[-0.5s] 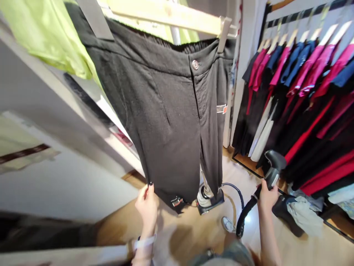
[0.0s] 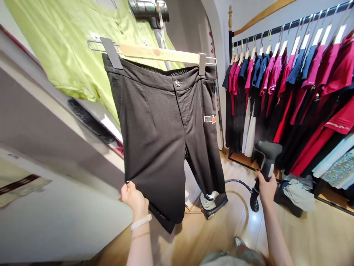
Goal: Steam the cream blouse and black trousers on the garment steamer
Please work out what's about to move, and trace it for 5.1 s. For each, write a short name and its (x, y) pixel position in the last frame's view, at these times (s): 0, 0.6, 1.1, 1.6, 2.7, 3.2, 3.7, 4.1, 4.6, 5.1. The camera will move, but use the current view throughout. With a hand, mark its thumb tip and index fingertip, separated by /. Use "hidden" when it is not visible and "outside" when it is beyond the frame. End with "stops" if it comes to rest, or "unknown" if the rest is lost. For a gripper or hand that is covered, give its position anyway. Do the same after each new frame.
black trousers on clip hanger: (170, 120) (172, 118) (180, 118) (178, 117) (171, 119) (169, 117) (171, 119) (170, 119) (176, 115) (184, 112)
garment steamer head with hose: (268, 157) (262, 142) (225, 150) (195, 167) (175, 145) (176, 150) (180, 151) (177, 152) (197, 164) (194, 142)
right hand: (257, 169)/(261, 171) (254, 158)/(260, 159) (226, 167)/(230, 163) (211, 180)/(209, 169) (189, 163)/(190, 152) (189, 167)/(191, 159) (189, 170)/(193, 165) (188, 174)/(190, 166) (207, 182)/(208, 173) (209, 157)/(208, 146)

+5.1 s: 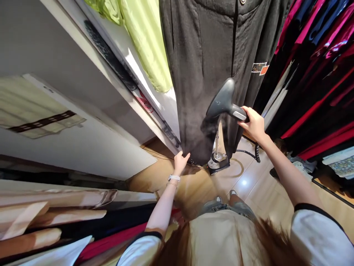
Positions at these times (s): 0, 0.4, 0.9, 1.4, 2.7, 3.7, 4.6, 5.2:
black trousers on clip hanger: (213, 66) (211, 68) (197, 72) (189, 69) (191, 76) (210, 86) (198, 87) (194, 88)
garment steamer head with hose: (225, 103) (217, 110) (208, 118) (203, 127) (226, 139) (208, 134) (193, 149) (198, 152)
left hand: (190, 153)/(188, 154) (199, 159)/(197, 157) (195, 164)/(193, 162) (192, 167)/(190, 166) (185, 163)/(184, 164) (194, 168)/(190, 172) (194, 179)/(191, 187) (190, 184)/(188, 184)
right hand: (238, 122)/(239, 110) (233, 124)/(231, 113) (226, 129)/(223, 117) (221, 132)/(217, 122) (236, 153)/(236, 144) (223, 148)/(220, 138) (208, 161)/(205, 153) (210, 163)/(208, 155)

